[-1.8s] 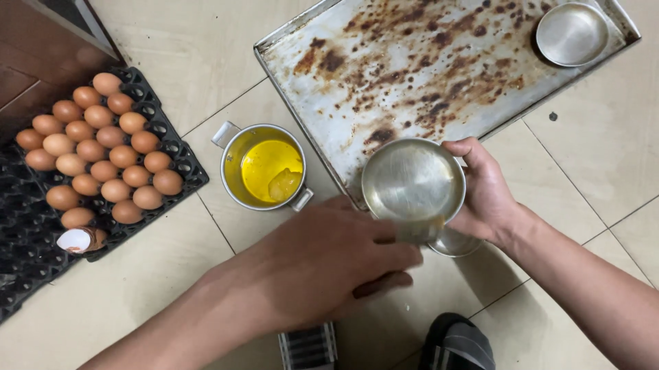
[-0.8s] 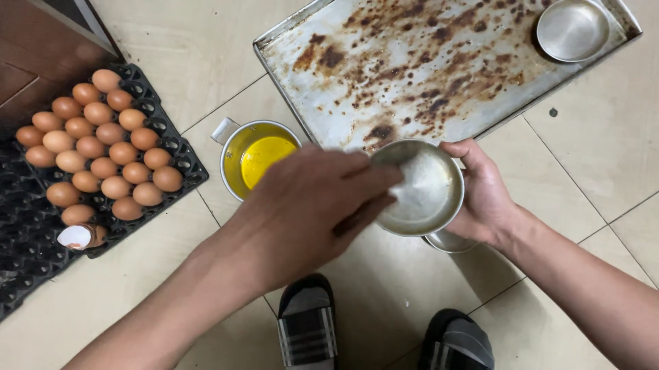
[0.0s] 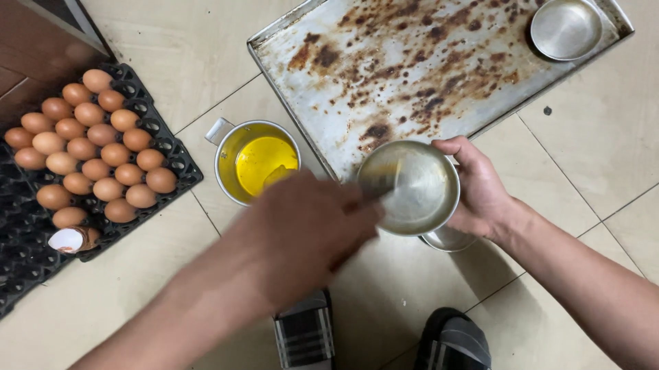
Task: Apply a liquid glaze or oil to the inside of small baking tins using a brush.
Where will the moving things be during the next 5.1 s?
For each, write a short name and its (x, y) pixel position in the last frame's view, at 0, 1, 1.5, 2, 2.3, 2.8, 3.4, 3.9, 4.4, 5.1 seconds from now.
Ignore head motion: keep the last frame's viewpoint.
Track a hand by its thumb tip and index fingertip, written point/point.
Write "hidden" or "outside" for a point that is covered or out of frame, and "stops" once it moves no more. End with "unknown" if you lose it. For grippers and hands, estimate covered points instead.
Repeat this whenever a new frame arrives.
wooden-handled pastry brush: (362, 201) (390, 243) (326, 156) (303, 139) (302, 137) (308, 134) (299, 150) (231, 144) (233, 152) (235, 166)
small round metal baking tin: (408, 188) (406, 191) (442, 124) (488, 21) (495, 8) (483, 7) stops
small round metal baking tin: (448, 238) (448, 238) (448, 238) (448, 238) (448, 238) (448, 238) (442, 219) (440, 158) (420, 155) (413, 164)
left hand: (366, 238)/(372, 219) (397, 273)/(408, 255) (316, 188)/(330, 156) (296, 157)/(303, 135) (294, 157)/(300, 133) (302, 157)/(310, 133) (302, 170)/(311, 148) (234, 143)/(236, 137) (243, 149)/(244, 149) (240, 167)/(246, 162)
right hand: (444, 141)/(391, 162) (439, 143)/(395, 167) (483, 124)/(459, 135) (509, 41)/(500, 43) (509, 34)/(501, 40) (478, 69)/(466, 75) (450, 188)/(450, 184) (460, 139)/(455, 138) (469, 102)/(405, 120) (443, 113)/(399, 131)

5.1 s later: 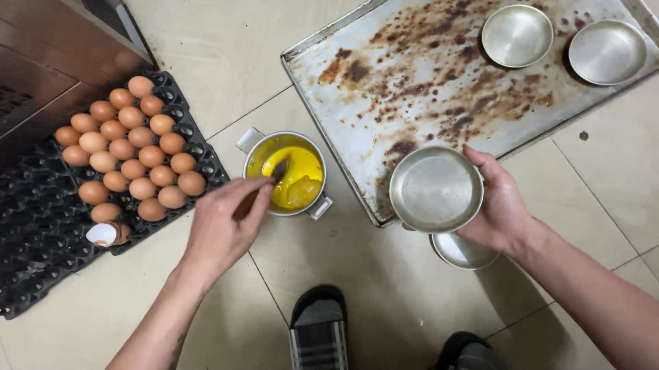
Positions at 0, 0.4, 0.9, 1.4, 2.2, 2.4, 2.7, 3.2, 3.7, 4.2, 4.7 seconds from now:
wooden-handled pastry brush: (263, 188) (397, 227) (414, 235) (405, 225) (418, 253) (406, 233) (378, 220) (406, 235) (399, 226) (262, 160) (264, 166)
small round metal baking tin: (436, 189) (414, 196) (419, 196) (418, 195) (424, 209) (427, 216) (429, 209) (429, 208) (429, 220) (429, 203) (429, 205)
left hand: (267, 190)/(273, 185) (393, 260)/(411, 240) (413, 256)/(424, 232) (409, 240)/(408, 224) (416, 287)/(434, 267) (412, 278)/(428, 259) (396, 234)/(407, 211) (399, 270)/(422, 248) (409, 267)/(429, 245) (275, 161)/(285, 154) (276, 163)/(278, 161)
right hand: (469, 143)/(424, 158) (448, 154)/(402, 174) (455, 154)/(405, 163) (457, 156)/(404, 173) (452, 161)/(409, 192) (450, 167)/(413, 202) (455, 161)/(408, 190) (459, 157)/(412, 186) (449, 168)/(407, 200) (457, 160)/(416, 176) (457, 160)/(424, 178)

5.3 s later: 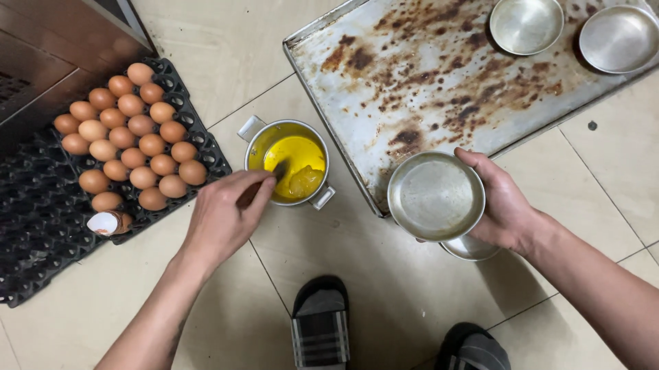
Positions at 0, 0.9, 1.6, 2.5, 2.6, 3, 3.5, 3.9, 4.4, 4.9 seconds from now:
wooden-handled pastry brush: (264, 185) (391, 233) (397, 243) (398, 245) (386, 195) (390, 233) (398, 238) (410, 225) (418, 247) (411, 206)
small round metal baking tin: (436, 196) (427, 207) (426, 206) (433, 196) (431, 191) (431, 196) (432, 187) (441, 189) (436, 190) (437, 197)
left hand: (269, 181)/(274, 175) (390, 259)/(396, 239) (393, 268)/(394, 254) (400, 252)/(400, 242) (392, 235)/(399, 219) (394, 242)/(386, 235) (405, 255)/(404, 240) (422, 250)/(425, 234) (431, 267)/(440, 249) (428, 231)/(436, 213)
right hand: (466, 149)/(429, 168) (455, 157)/(409, 177) (456, 158)/(413, 178) (472, 157)/(426, 170) (473, 156)/(426, 170) (469, 158)/(424, 172) (479, 147)/(426, 162) (486, 146)/(436, 156) (482, 146)/(426, 159) (475, 152)/(417, 172)

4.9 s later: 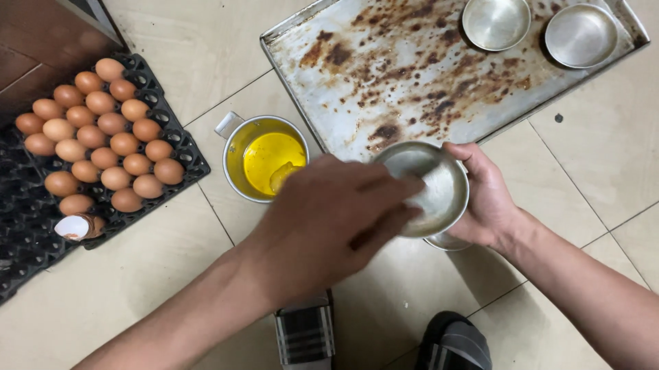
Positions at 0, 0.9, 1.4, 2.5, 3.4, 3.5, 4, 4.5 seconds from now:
wooden-handled pastry brush: (393, 197) (395, 244) (403, 211) (376, 192) (370, 196) (384, 233) (374, 204) (392, 224)
small round metal baking tin: (418, 189) (422, 186) (416, 187) (415, 182) (418, 175) (418, 174) (414, 175) (415, 179)
left hand: (410, 222)/(417, 203) (398, 261)/(406, 245) (404, 244)/(419, 226) (378, 228)/(381, 212) (381, 216)/(377, 207) (388, 244)/(383, 235) (381, 214)/(391, 203) (405, 241)/(414, 229)
right hand: (454, 144)/(399, 165) (462, 141)/(413, 156) (453, 143)/(404, 163) (455, 143)/(405, 156) (465, 140)/(415, 151) (464, 142)/(420, 150) (456, 153)/(401, 140) (461, 149)/(413, 157)

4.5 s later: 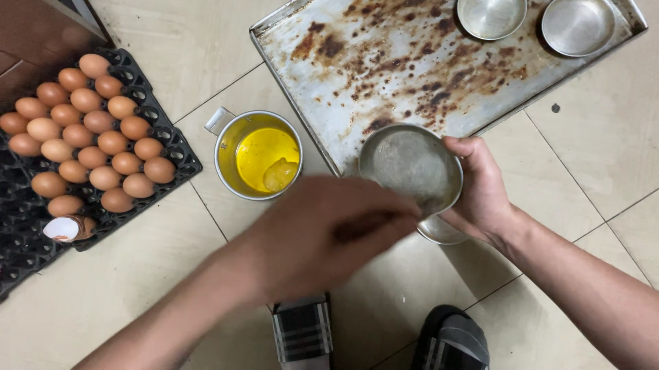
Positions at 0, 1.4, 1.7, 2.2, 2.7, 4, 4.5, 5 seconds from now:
wooden-handled pastry brush: (387, 216) (354, 190) (343, 185) (346, 179) (341, 170) (231, 140) (214, 130) (235, 149)
small round metal baking tin: (410, 172) (438, 140) (475, 99) (473, 83) (465, 78) stops
small round metal baking tin: (442, 229) (442, 229) (442, 229) (442, 229) (442, 229) (402, 137) (382, 127) (388, 134)
left hand: (401, 233)/(410, 221) (356, 218)/(369, 197) (345, 209)/(355, 185) (345, 202)/(352, 177) (343, 192)/(354, 166) (242, 137)/(244, 137) (222, 126)/(223, 119) (241, 155)/(248, 144)
right hand: (455, 140)/(407, 149) (480, 117)/(462, 129) (517, 92)/(503, 90) (521, 82)/(511, 74) (530, 86)/(524, 81) (444, 119)/(424, 129) (448, 110)/(399, 124) (433, 119)/(391, 133)

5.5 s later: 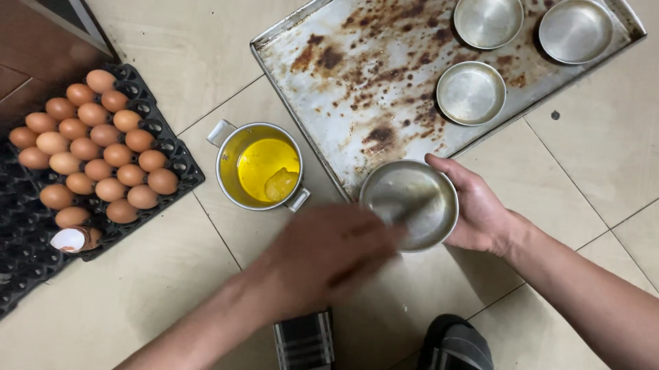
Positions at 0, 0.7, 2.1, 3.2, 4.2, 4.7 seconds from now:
wooden-handled pastry brush: (381, 236) (365, 200) (392, 233) (395, 277) (362, 214) (389, 232)
small round metal baking tin: (409, 206) (403, 190) (411, 209) (409, 214) (404, 189) (410, 198)
left hand: (388, 258)/(401, 234) (379, 236)/(386, 214) (408, 277)/(416, 250) (399, 305)/(401, 291) (376, 213)/(374, 201) (395, 273)/(408, 246)
right hand: (438, 152)/(388, 172) (438, 144)/(386, 159) (440, 147)/(392, 191) (428, 156)/(395, 191) (441, 138)/(388, 156) (441, 145)/(393, 173)

